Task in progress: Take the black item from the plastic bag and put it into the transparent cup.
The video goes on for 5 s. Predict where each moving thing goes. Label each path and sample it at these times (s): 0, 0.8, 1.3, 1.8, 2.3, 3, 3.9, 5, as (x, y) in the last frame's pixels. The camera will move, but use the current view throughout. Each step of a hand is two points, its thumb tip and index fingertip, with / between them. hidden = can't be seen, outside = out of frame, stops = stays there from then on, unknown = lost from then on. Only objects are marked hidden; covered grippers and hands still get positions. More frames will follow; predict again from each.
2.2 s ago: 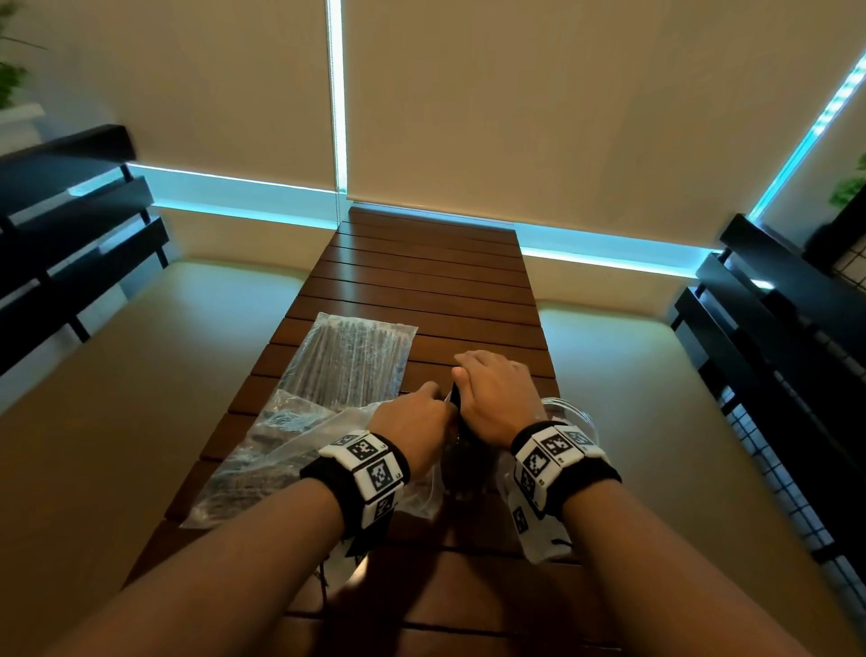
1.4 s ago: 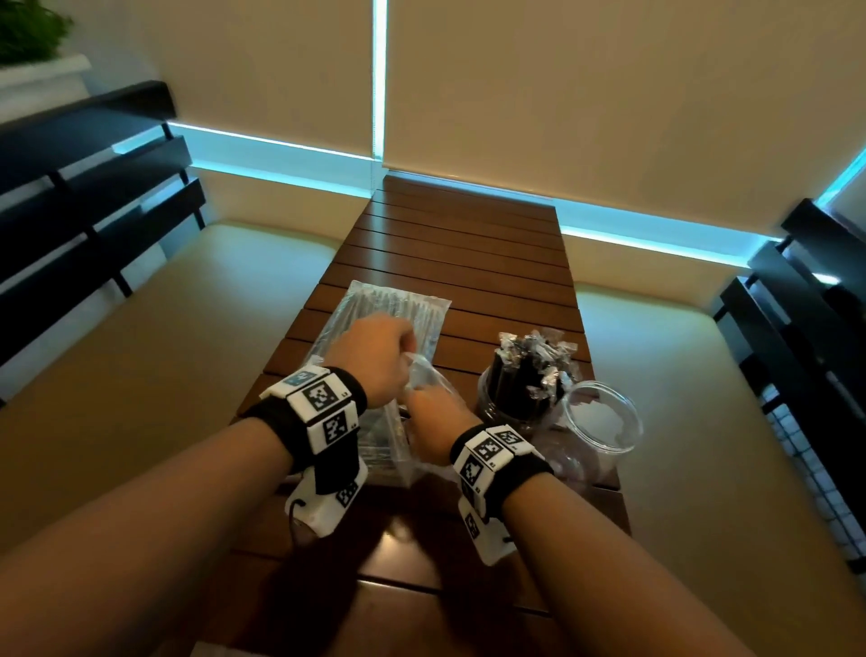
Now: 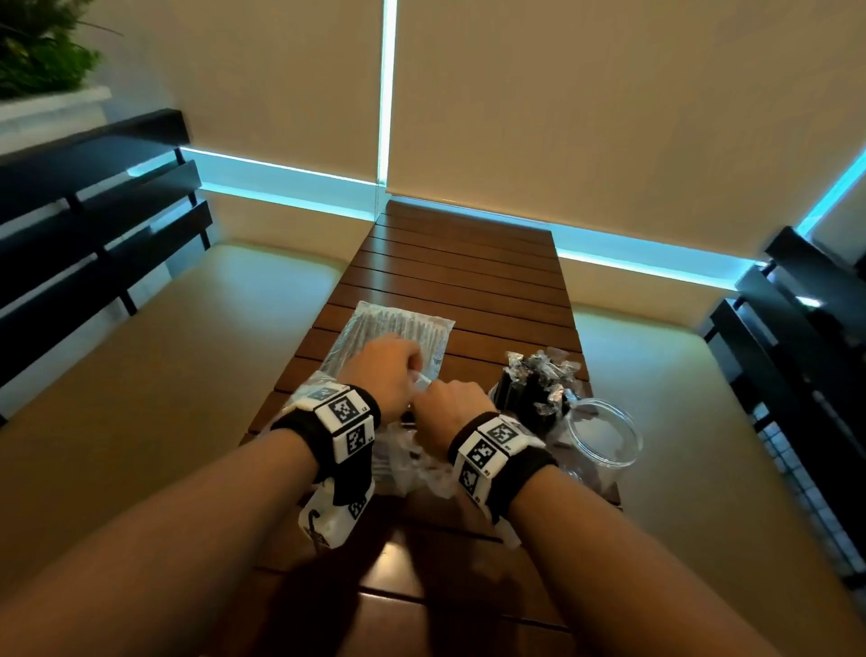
clear plastic bag: (386, 454) (346, 414) stops
bunch of black straws: (410, 410) (454, 296) (417, 301) (439, 354) (481, 333) (517, 340) (599, 348) (504, 386)
clear straw wrapper: hidden (508, 306) (454, 405) (427, 576) (434, 543) stops
left hand: (413, 369)/(420, 372) (500, 281)/(491, 307) (443, 258)/(439, 280) (473, 321)/(471, 337) (502, 358)/(485, 367) (490, 371)/(470, 376) (511, 435)/(512, 393) (501, 413)/(504, 416)
right hand: (419, 415)/(425, 421) (469, 372)/(474, 344) (468, 476)/(469, 470) (466, 490)/(470, 475) (556, 268)/(564, 248) (581, 255)/(586, 293) (607, 314)/(612, 319) (518, 362)/(513, 352)

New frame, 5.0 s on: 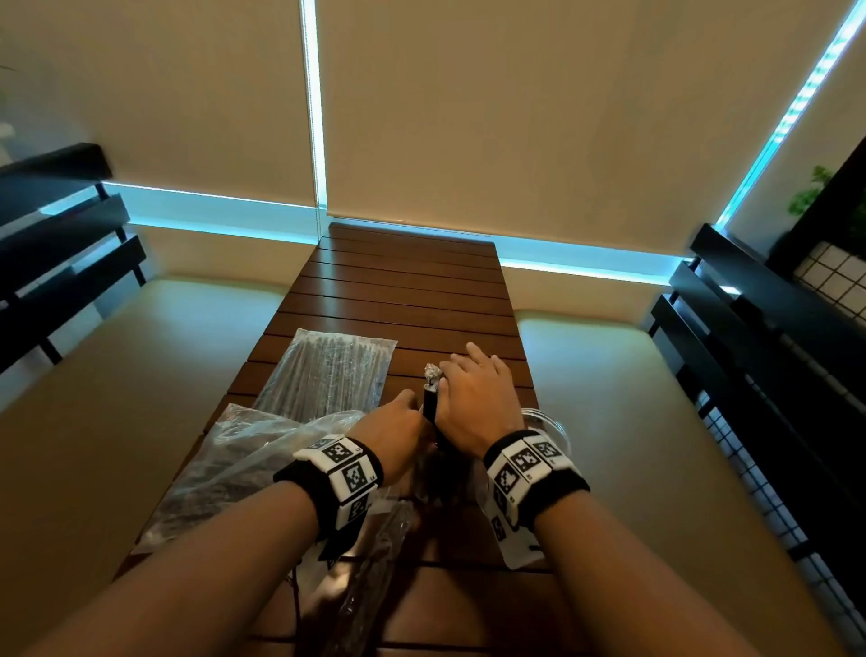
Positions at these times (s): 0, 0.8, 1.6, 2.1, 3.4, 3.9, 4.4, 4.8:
clear plastic bag: (244, 467) (244, 467) (249, 488) (236, 492) (247, 459) stops
bunch of black straws: hidden hidden hidden hidden (396, 329) (446, 362) (441, 370) (451, 413)
left hand: (430, 435)/(436, 437) (407, 434)/(397, 399) (313, 417)/(326, 408) (305, 422)/(315, 412) (435, 286)/(415, 313) (489, 347)/(467, 365) (476, 360)/(446, 357) (458, 373)/(483, 339)
right hand: (441, 382)/(440, 371) (427, 361)/(429, 344) (311, 452)/(306, 453) (314, 480)/(309, 473) (424, 431)/(471, 334) (422, 426)/(441, 373) (431, 429)/(454, 375) (425, 428)/(453, 379)

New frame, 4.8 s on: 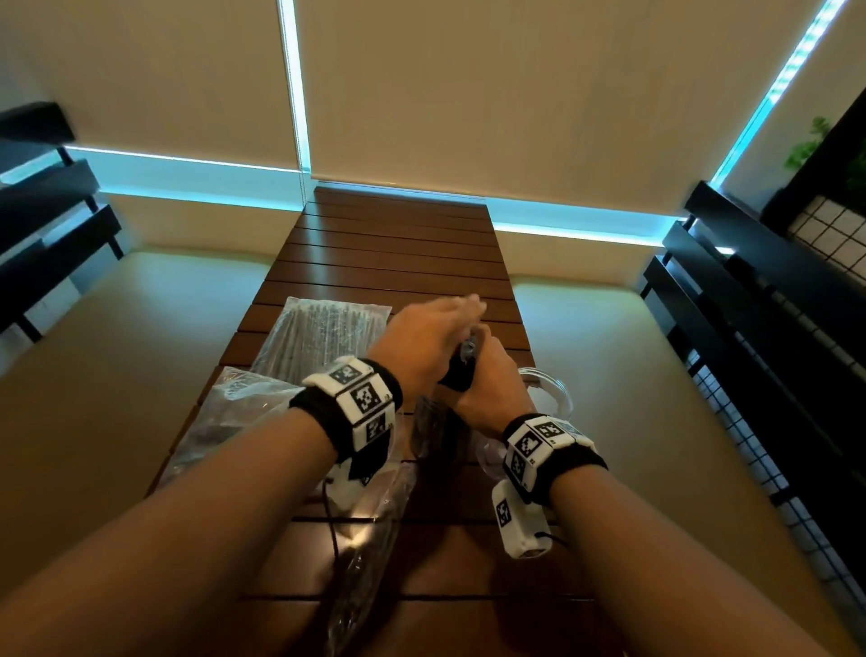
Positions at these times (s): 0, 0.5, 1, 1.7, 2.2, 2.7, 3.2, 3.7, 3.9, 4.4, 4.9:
clear plastic bag: (244, 413) (244, 413) (292, 442) (228, 471) (242, 466) (285, 446) (333, 426) (303, 474) stops
bunch of black straws: hidden hidden hidden hidden hidden (331, 405) (453, 340) (374, 285) (382, 306) (377, 309) (376, 321)
clear straw wrapper: hidden hidden hidden hidden hidden hidden hidden (368, 266) (373, 280) (394, 358) (396, 386)
left hand: (459, 332)/(485, 296) (394, 378)/(409, 310) (323, 375)/(320, 377) (294, 383)/(309, 375) (290, 382)/(304, 370) (310, 359)/(316, 358) (332, 374)/(334, 368) (403, 266)/(408, 270) (398, 259)/(404, 276) (392, 253)/(394, 265) (384, 253)/(390, 287)
right hand: (427, 389)/(453, 339) (414, 355)/(446, 300) (371, 369)/(380, 357) (323, 453)/(319, 439) (315, 455)/(308, 442) (357, 414)/(364, 411) (497, 343)/(519, 356) (416, 370)/(417, 362) (405, 395)/(412, 376) (432, 460)/(431, 468) (389, 439)/(391, 439)

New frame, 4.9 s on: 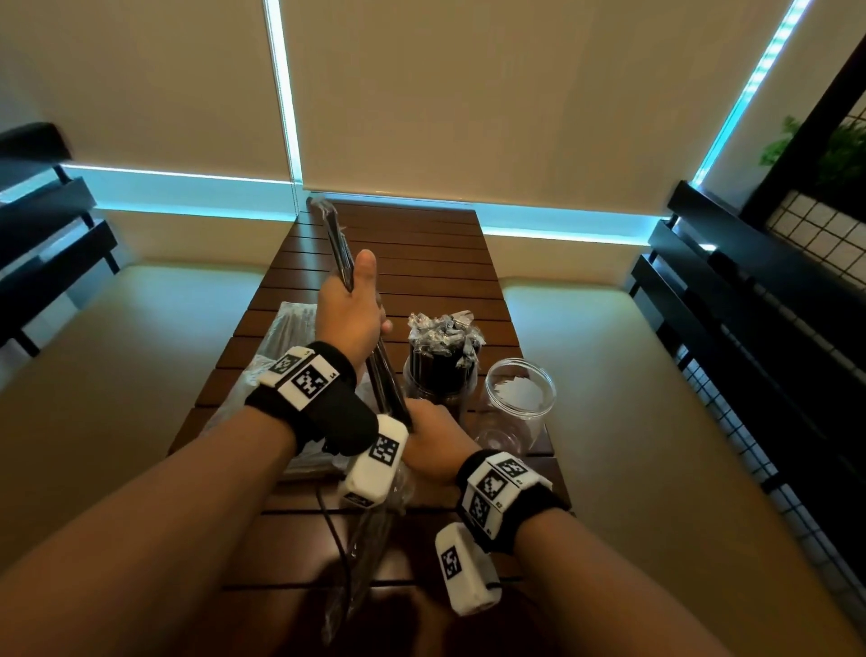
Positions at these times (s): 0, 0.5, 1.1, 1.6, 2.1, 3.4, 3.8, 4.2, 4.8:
clear plastic bag: (304, 454) (304, 454) (304, 454) (304, 454) (304, 454) (304, 454) (304, 454) (307, 408) (283, 408)
bunch of black straws: (363, 314) (331, 303) (414, 296) (412, 321) (442, 307) hidden hidden hidden hidden
clear straw wrapper: (386, 379) (419, 440) (443, 492) (422, 471) (395, 548) stops
left hand: (367, 249)/(374, 281) (324, 228)/(337, 260) (456, 249)/(443, 283) (449, 253)/(445, 214) (464, 282)/(462, 252) (424, 346)/(421, 245) (386, 379)/(375, 345) (351, 391)/(353, 359) (321, 352)/(321, 351)
right hand: (378, 427)/(381, 428) (440, 459)/(448, 458) (385, 373)/(404, 361) (392, 371)/(412, 386) (412, 335)/(432, 320) (438, 340)/(454, 280) (417, 309)/(426, 291) (402, 311)/(405, 296) (384, 457)/(376, 441)

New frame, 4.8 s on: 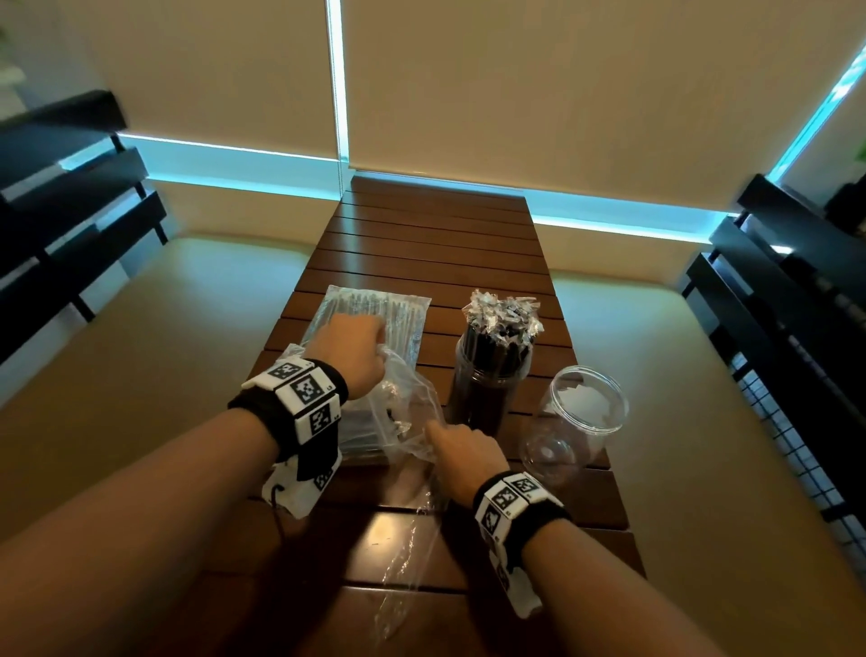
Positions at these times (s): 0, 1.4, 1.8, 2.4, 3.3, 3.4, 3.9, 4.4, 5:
clear plastic bag: (359, 413) (328, 427) (325, 425) (372, 418) (358, 408) stops
bunch of black straws: hidden hidden hidden (455, 370) (437, 292) (455, 302) (461, 275) (481, 265) (497, 273)
left hand: (381, 346)/(381, 345) (383, 367)/(403, 356) (386, 361)/(405, 349) (392, 346)/(395, 347) (483, 301)/(448, 323) (490, 319)/(465, 332) (521, 250)/(485, 273) (530, 214)/(497, 241) (541, 250)/(512, 266)
right hand: (439, 459)/(431, 442) (376, 435)/(371, 429) (371, 429)/(367, 415) (470, 382)/(498, 365) (563, 209)/(546, 206) (604, 133)/(562, 138) (523, 310)/(539, 260) (469, 364)/(510, 315) (473, 349)/(511, 304)

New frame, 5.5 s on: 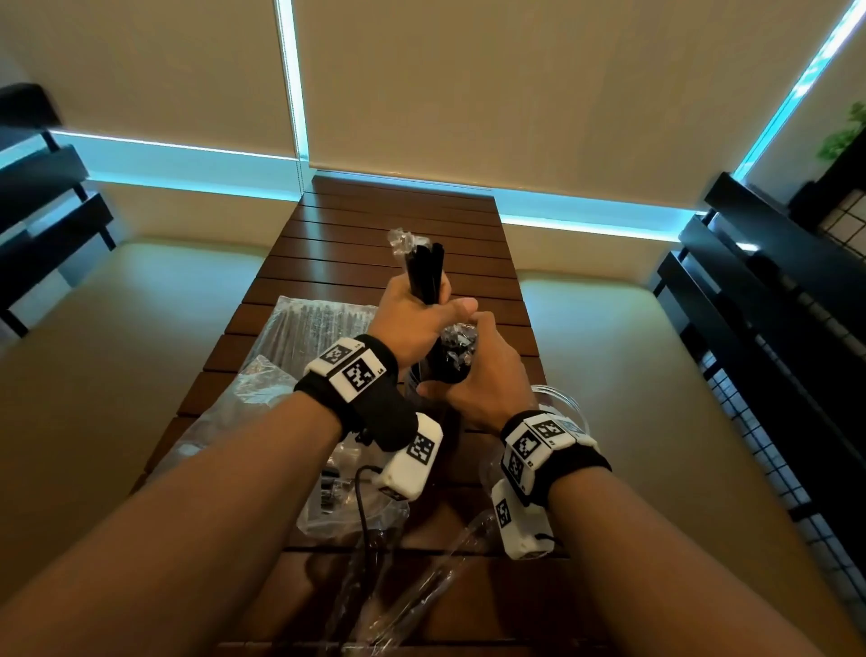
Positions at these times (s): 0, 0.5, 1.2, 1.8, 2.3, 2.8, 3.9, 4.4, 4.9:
clear plastic bag: (257, 420) (257, 420) (257, 420) (282, 477) (283, 471) (253, 506) (283, 490) (309, 461) (326, 460)
bunch of black straws: (428, 309) (418, 317) (427, 359) hidden hidden hidden hidden hidden hidden
bunch of black straws: hidden hidden hidden hidden hidden hidden hidden (345, 436) (467, 274)
left hand: (471, 302)/(443, 307) (461, 278)/(419, 202) (461, 370)/(443, 313) (366, 442)/(358, 398) (327, 382)/(331, 387) (315, 417)/(335, 413) (338, 384)/(351, 389) (341, 372)/(356, 378) (380, 404)/(360, 385)
right hand: (418, 387)/(458, 322) (411, 389)/(453, 326) (428, 380)/(453, 333) (403, 333)/(401, 307) (320, 473)/(311, 466) (311, 511)/(307, 458) (324, 509)/(324, 468) (358, 449)/(376, 436) (494, 305)/(550, 308)

